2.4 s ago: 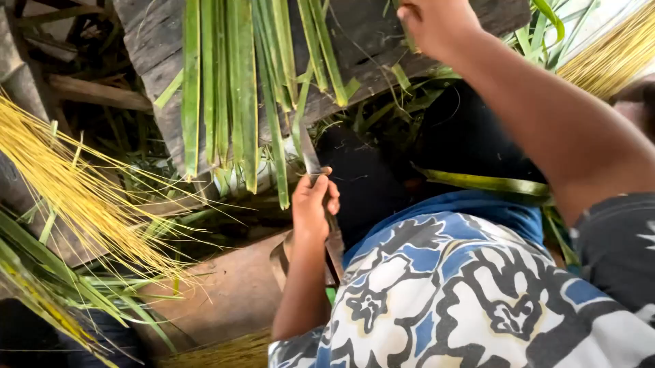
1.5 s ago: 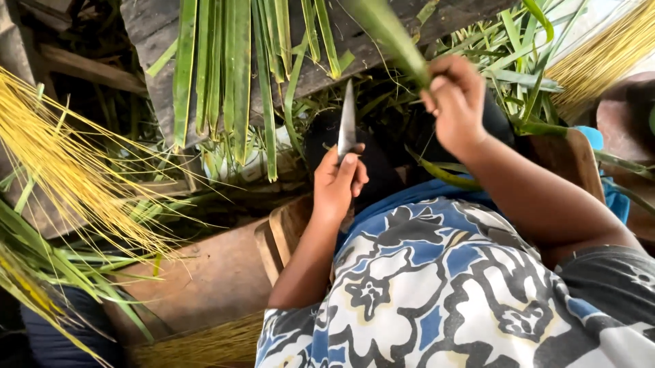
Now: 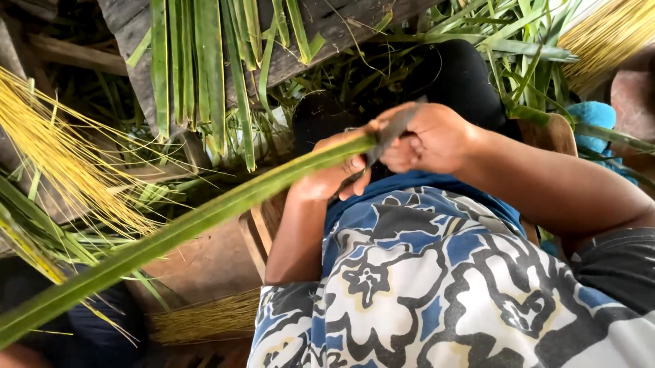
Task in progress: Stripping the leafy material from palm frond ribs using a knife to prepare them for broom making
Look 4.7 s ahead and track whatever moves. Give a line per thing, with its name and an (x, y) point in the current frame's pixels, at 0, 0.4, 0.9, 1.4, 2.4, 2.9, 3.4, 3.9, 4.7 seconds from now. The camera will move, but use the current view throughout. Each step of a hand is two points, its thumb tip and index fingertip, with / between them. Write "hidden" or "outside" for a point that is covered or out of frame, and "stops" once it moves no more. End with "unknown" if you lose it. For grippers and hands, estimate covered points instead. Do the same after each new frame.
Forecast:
knife with pointed steel blade: (375, 151) (370, 137) (351, 123) (354, 120) (342, 122) (331, 116) (340, 106) (319, 100) (334, 109)
green palm leaflet with thin midrib: (174, 235) (190, 73) (277, 59) (292, 74) (302, 79) (284, 77) (271, 67) (246, 73) (261, 73)
left hand: (361, 161)/(375, 126) (364, 146)/(365, 111) (350, 133)/(344, 103) (356, 136)/(353, 108) (342, 134)/(330, 101) (333, 125)/(324, 100) (346, 119)/(332, 82) (322, 107)/(309, 82) (336, 118)/(324, 91)
right hand: (381, 134)/(397, 145) (384, 125)/(386, 137) (378, 127)/(385, 147) (378, 123)/(388, 136) (371, 117)/(382, 137) (374, 122)/(387, 132) (383, 106)/(390, 116) (388, 91)/(410, 107) (380, 109)/(397, 122)

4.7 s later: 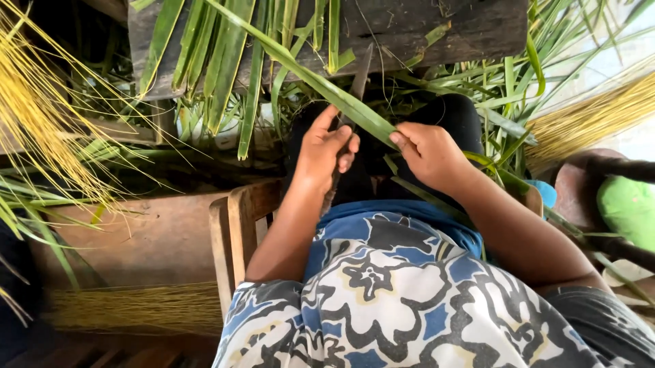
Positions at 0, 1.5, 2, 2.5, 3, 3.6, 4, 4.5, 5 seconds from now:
knife with pointed steel blade: (347, 121) (348, 156) (332, 146) (305, 124) (280, 123) (296, 122) (333, 158) (333, 167) (343, 164)
green palm leaflet with thin midrib: (292, 63) (311, 85) (311, 94) (331, 116) (560, 230) (370, 65) (292, 63) (260, 77) (310, 78)
left hand: (347, 129)/(343, 101) (347, 162)/(356, 144) (332, 148)/(341, 129) (303, 126)/(308, 106) (281, 112)/(276, 93) (297, 122)/(295, 100) (329, 165)/(340, 121) (327, 176)/(344, 139) (337, 172)/(352, 141)
right hand: (394, 134)/(406, 150) (375, 182)/(378, 195) (395, 207)/(403, 217) (481, 233)/(473, 230) (592, 275)/(586, 269) (459, 123)/(452, 106) (366, 144)/(370, 137) (350, 151)/(353, 153) (355, 160)/(361, 163)

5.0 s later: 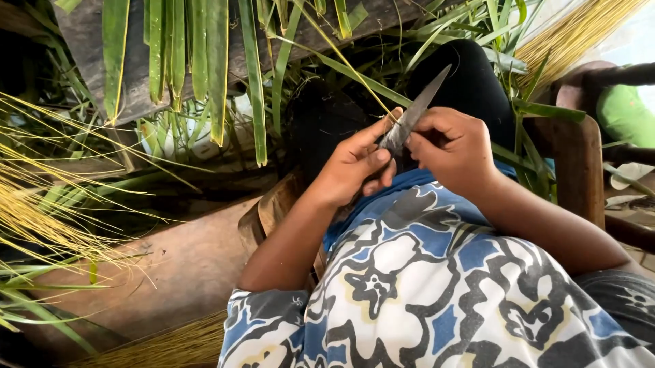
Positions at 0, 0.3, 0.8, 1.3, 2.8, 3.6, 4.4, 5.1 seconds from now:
knife with pointed steel blade: (393, 142) (379, 133) (386, 138) (380, 131) (386, 142) (395, 145) (384, 139) (369, 134)
green palm leaflet with thin midrib: (333, 49) (329, 53) (328, 50) (319, 66) (340, 57) (337, 44) (330, 56) (336, 75)
left hand: (389, 153)/(397, 113) (376, 144)/(380, 102) (381, 152)/(385, 107) (382, 147)/(380, 105) (387, 149)/(389, 111) (393, 154)/(396, 117) (385, 147)/(386, 110) (371, 138)/(370, 100)
right hand: (407, 134)/(414, 136) (414, 146)/(415, 140) (413, 143)/(410, 139) (455, 165)/(455, 139) (429, 159)/(422, 156) (418, 144)/(414, 140) (417, 146)/(411, 147) (436, 163)/(429, 164)

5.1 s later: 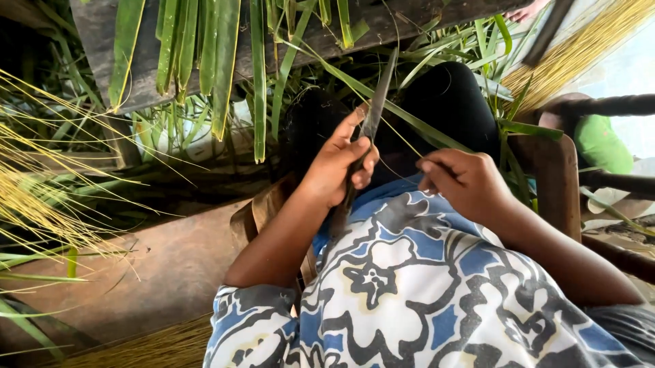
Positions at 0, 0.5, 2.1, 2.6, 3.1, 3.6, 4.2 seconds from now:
knife with pointed steel blade: (365, 138) (343, 124) (281, 135) (282, 164) (255, 174) (280, 167) (444, 147)
green palm leaflet with thin midrib: (338, 80) (341, 103) hidden hidden hidden hidden (380, 58)
left hand: (367, 141)/(368, 107) (345, 139)/(338, 96) (280, 123)/(257, 94) (286, 151)/(257, 125) (257, 170)/(241, 154) (289, 164)/(278, 146) (447, 151)/(442, 105)
right hand: (427, 168)/(420, 169) (458, 202)/(449, 203) outside outside outside outside (458, 122)/(460, 121)

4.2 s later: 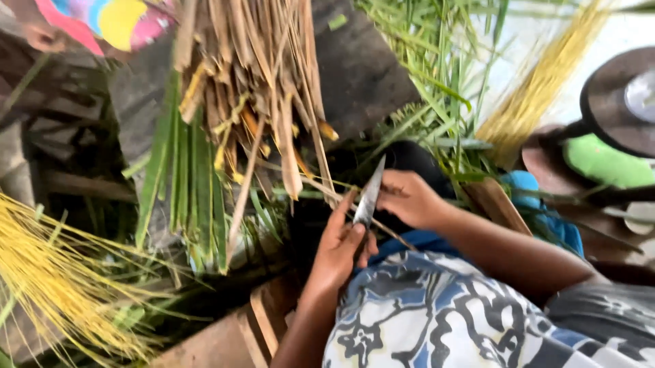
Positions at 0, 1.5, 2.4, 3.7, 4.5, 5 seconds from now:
knife with pointed steel blade: (361, 222) (345, 228) (279, 222) (359, 225) (329, 216) (354, 228)
green palm leaflet with thin midrib: (297, 176) (316, 179) (272, 170) (319, 176) (302, 180) (297, 186)
left hand: (360, 225)/(353, 192) (346, 240)/(346, 197) (283, 230)/(270, 189) (361, 239)/(358, 195) (333, 227)/(327, 189) (355, 241)/(356, 198)
right hand: (372, 200)/(373, 199) (370, 210)/(370, 215) (387, 208)/(380, 214) (374, 211)/(379, 218) (367, 205)/(368, 203) (371, 205)/(373, 214)

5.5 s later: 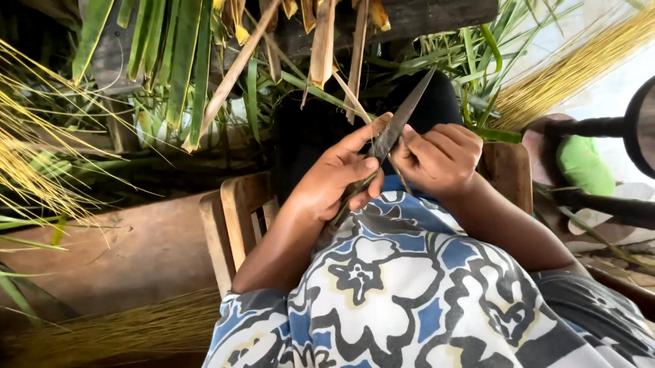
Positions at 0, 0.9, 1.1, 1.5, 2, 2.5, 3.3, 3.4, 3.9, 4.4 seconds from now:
knife with pointed steel blade: (377, 153) (330, 119) (318, 114) (244, 108) (393, 147) (390, 139) (315, 89) (285, 80) (391, 132) (408, 140)
green palm leaflet with thin midrib: (322, 87) (334, 89) (325, 86) (391, 80) (327, 46) (350, 28) (291, 48) (298, 56) (361, 9) outside
left hand: (375, 163)/(383, 117) (332, 127)/(331, 89) (319, 119)/(318, 81) (247, 92)/(231, 60) (390, 159)/(402, 108) (392, 150)/(403, 97) (319, 101)/(310, 41) (295, 91)/(277, 26) (390, 144)/(391, 78) (412, 148)/(423, 87)
right hand: (414, 129)/(410, 141) (421, 145)/(419, 150) (428, 151)/(427, 154) (465, 135)/(464, 145) (415, 120)/(417, 124) (426, 132)/(423, 124) (461, 130)/(453, 119) (463, 125)/(456, 115) (430, 103)/(434, 94) (441, 105)/(439, 110)

